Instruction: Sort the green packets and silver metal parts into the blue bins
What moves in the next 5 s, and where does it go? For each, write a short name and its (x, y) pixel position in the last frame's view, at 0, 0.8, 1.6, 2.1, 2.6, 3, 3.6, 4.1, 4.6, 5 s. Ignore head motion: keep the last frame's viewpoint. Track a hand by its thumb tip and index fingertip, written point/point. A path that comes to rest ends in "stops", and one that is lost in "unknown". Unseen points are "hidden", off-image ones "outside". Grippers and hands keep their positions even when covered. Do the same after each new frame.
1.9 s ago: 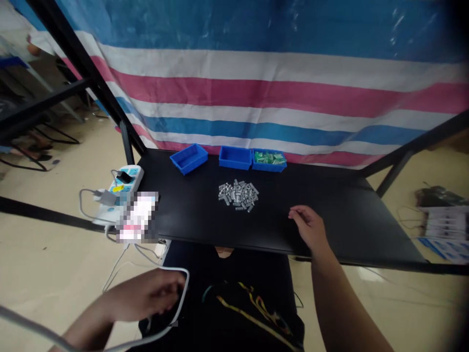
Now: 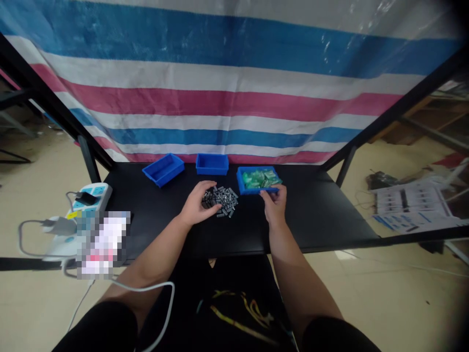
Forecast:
blue plastic bin: (255, 184) (277, 218) (255, 191) (276, 188) (263, 167) (252, 166) (247, 165) stops
blue plastic bin: (163, 170) (163, 170) (163, 170) (163, 170) (163, 170) (163, 170) (163, 170) (163, 167) (175, 166) (178, 164)
pile of green packets: (255, 181) (274, 214) (225, 199) (227, 201) stops
left hand: (221, 208)/(218, 185) (256, 239)/(249, 214) (225, 222)/(208, 188) (221, 219)/(209, 190) (219, 220)/(209, 189) (214, 192)/(210, 177) (202, 180)/(203, 174) (183, 176)/(177, 166) (188, 177)/(185, 169) (192, 180)/(191, 166)

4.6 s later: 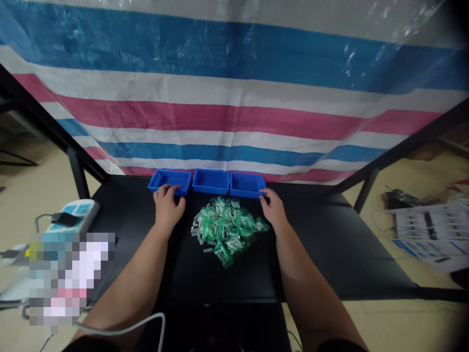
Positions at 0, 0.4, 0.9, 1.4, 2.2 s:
left hand: (182, 196)/(180, 186) (188, 199)/(187, 184) (187, 198)/(186, 185) (197, 209)/(198, 207) (196, 216)/(199, 215)
right hand: (262, 196)/(259, 191) (260, 197)/(261, 190) (259, 199)/(266, 188) (276, 197)/(278, 197) (274, 198)/(276, 197)

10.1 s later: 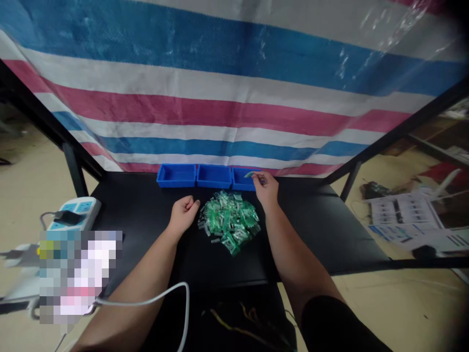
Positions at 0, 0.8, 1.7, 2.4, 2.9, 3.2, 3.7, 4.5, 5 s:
small green packet: (250, 175) (240, 179) (239, 180) (239, 180) (239, 180) (239, 180) (239, 180) hidden hidden
small green packet: hidden hidden hidden hidden (246, 204) (248, 200) (248, 192) (243, 179) (243, 180)
left hand: (199, 201)/(186, 210) (200, 202)/(188, 209) (204, 205)/(194, 210) stops
right hand: (254, 175)/(253, 173) (242, 178)/(238, 180) (250, 212)/(251, 206) (252, 209)/(253, 205) (248, 203)/(248, 199) (250, 196)/(254, 202) (253, 191)/(258, 192) (247, 179)/(248, 175) (249, 186)/(246, 185)

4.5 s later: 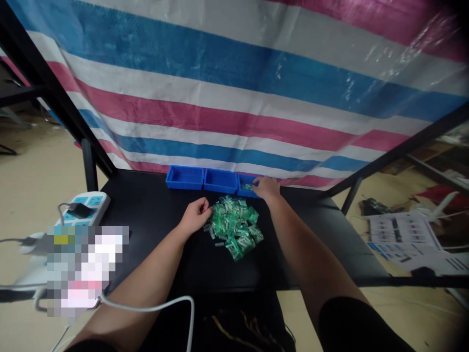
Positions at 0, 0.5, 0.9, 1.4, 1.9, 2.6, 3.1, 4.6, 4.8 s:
small green packet: hidden hidden hidden (242, 206) (238, 201) (263, 184) hidden (256, 188) (256, 188)
right hand: (252, 186)/(253, 182) (254, 193)/(251, 192) (252, 212)/(249, 207) (246, 206)/(250, 203) (240, 204)/(238, 203) (269, 184)/(265, 182) unknown

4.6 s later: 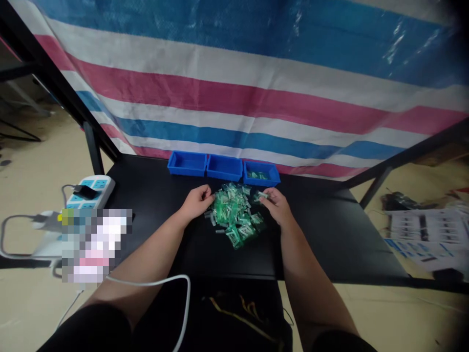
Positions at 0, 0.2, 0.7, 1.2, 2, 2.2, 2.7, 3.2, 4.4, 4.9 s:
small green packet: (261, 196) (258, 194) (261, 194) (263, 192) (265, 171) (262, 174) (263, 175) stops
small green packet: hidden hidden hidden hidden hidden hidden hidden hidden (239, 191) (249, 186)
right hand: (259, 198)/(262, 196) (260, 195)/(265, 195) (267, 192)/(275, 185) (270, 189)/(276, 185) (271, 169)/(269, 164) (267, 173)/(265, 168) (265, 174)/(264, 175) (268, 197)/(266, 192) (243, 187)/(244, 189) (254, 183)/(254, 182)

